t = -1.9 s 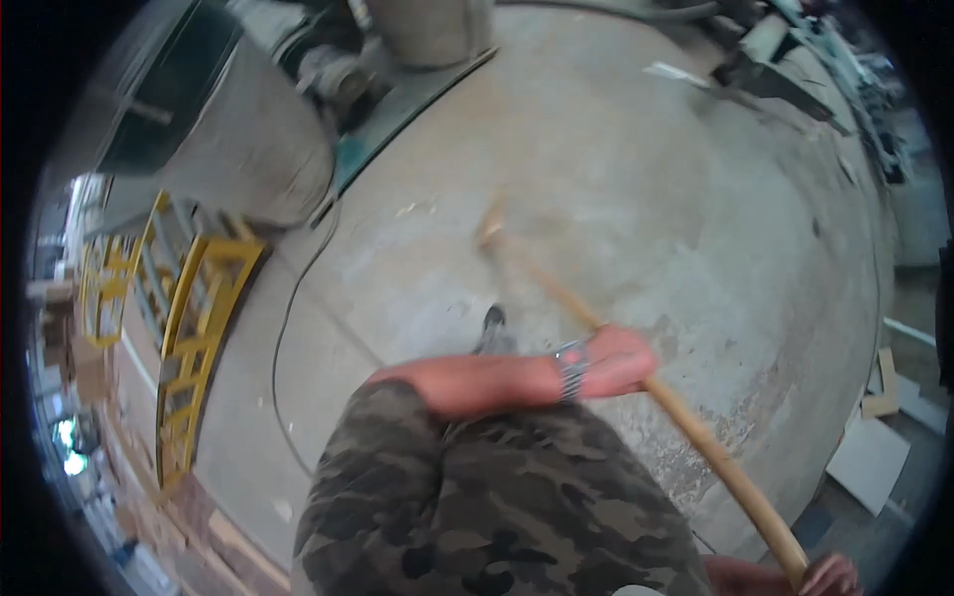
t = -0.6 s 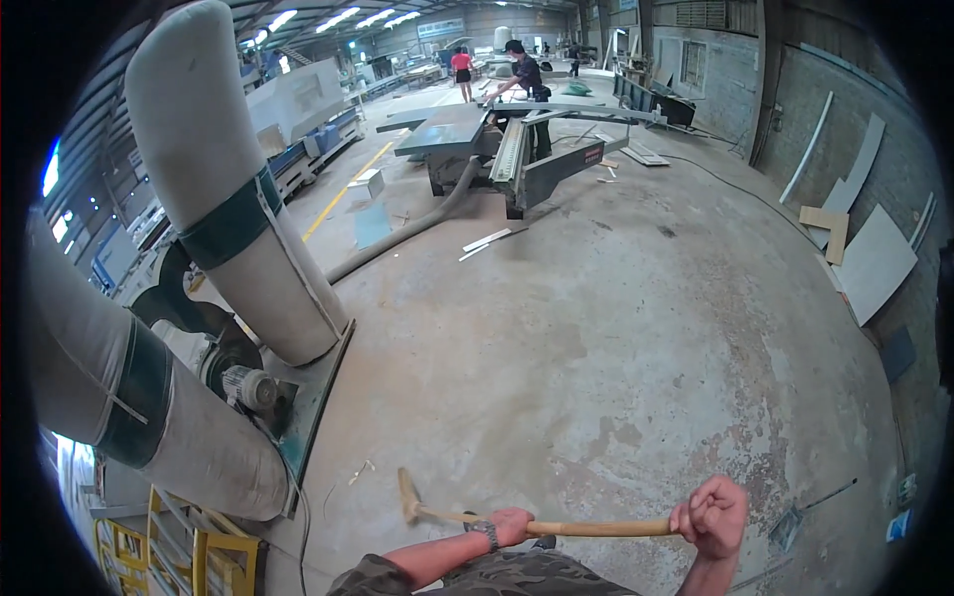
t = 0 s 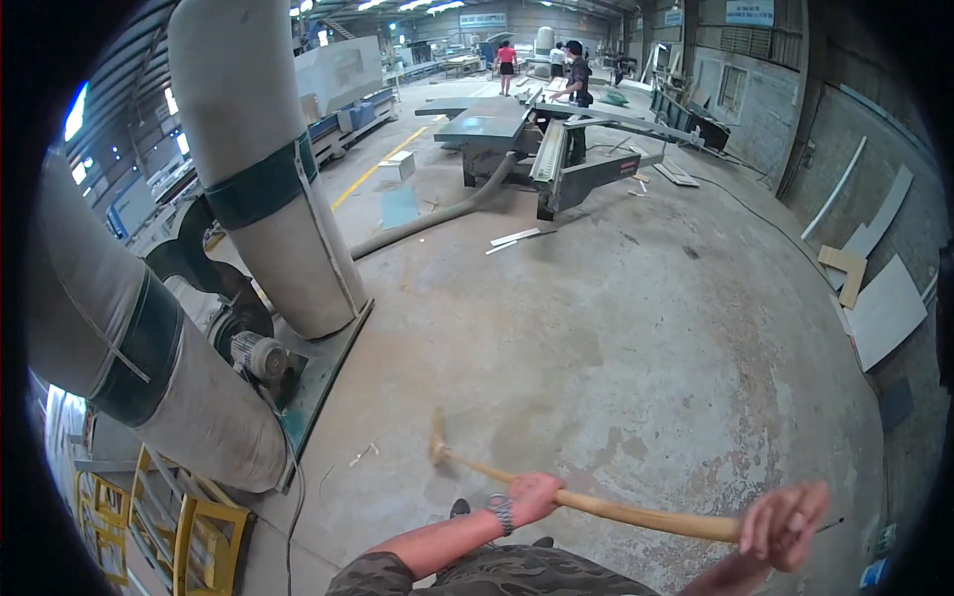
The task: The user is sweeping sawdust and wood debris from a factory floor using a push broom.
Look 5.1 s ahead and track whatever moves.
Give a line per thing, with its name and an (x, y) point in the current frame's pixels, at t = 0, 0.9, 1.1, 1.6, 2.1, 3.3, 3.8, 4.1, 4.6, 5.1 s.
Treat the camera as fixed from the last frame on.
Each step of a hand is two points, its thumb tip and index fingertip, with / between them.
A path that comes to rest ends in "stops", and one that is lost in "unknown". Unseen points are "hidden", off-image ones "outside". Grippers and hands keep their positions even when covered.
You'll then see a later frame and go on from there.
wooden-handled broom: (581, 504) (494, 437) (467, 430) (398, 441) (498, 437) (555, 538) (630, 529) outside outside outside
left hand: (554, 501)/(549, 496) (507, 451)/(503, 448) (492, 452)/(490, 448) (398, 449)/(399, 451) (515, 450)/(513, 445) (534, 546)/(530, 538) (617, 529)/(615, 525) outside (530, 595)/(531, 594) outside
right hand: (784, 528)/(789, 517) (643, 425)/(642, 410) (603, 421)/(600, 413) (454, 441)/(452, 439) (571, 488)/(570, 451) (741, 555)/(744, 547) outside unknown

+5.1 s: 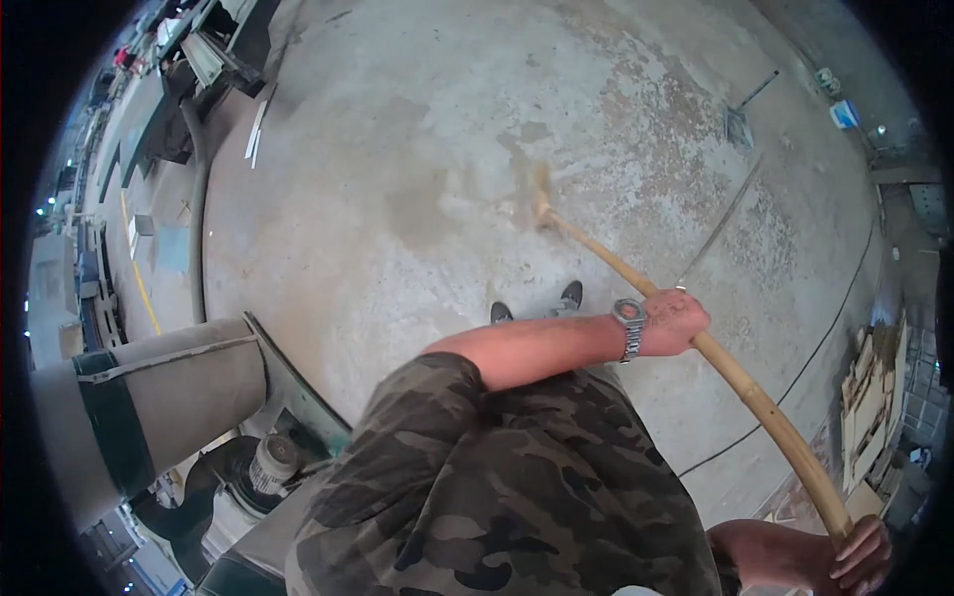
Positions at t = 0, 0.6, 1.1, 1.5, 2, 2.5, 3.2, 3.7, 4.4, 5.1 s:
wooden-handled broom: (713, 352) (651, 268) (664, 146) (600, 95) (612, 22) outside (480, 22) (463, 51) (362, 13) (271, 259)
left hand: (683, 332)/(682, 330) (614, 263)/(610, 260) (634, 169)/(629, 167) (583, 143)/(580, 139) (584, 78)/(581, 77) (578, 65)/(568, 64) (485, 57)/(481, 59) (478, 96)/(475, 97) (385, 46)/(381, 49) (304, 284)/(303, 282)

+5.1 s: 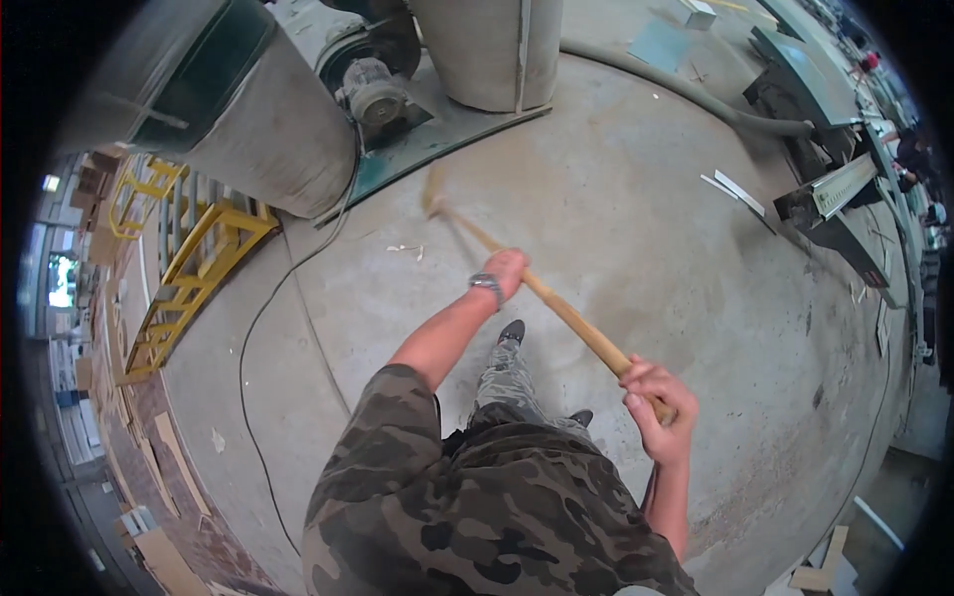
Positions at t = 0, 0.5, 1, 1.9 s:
wooden-handled broom: (543, 291) (672, 380) (604, 398) (609, 403)
left hand: (518, 270)/(521, 269) (649, 374)/(650, 369) (573, 367)/(570, 363) (583, 360)/(581, 353)
right hand: (632, 399)/(630, 395) outside (684, 526)/(684, 523) (644, 553)/(648, 547)

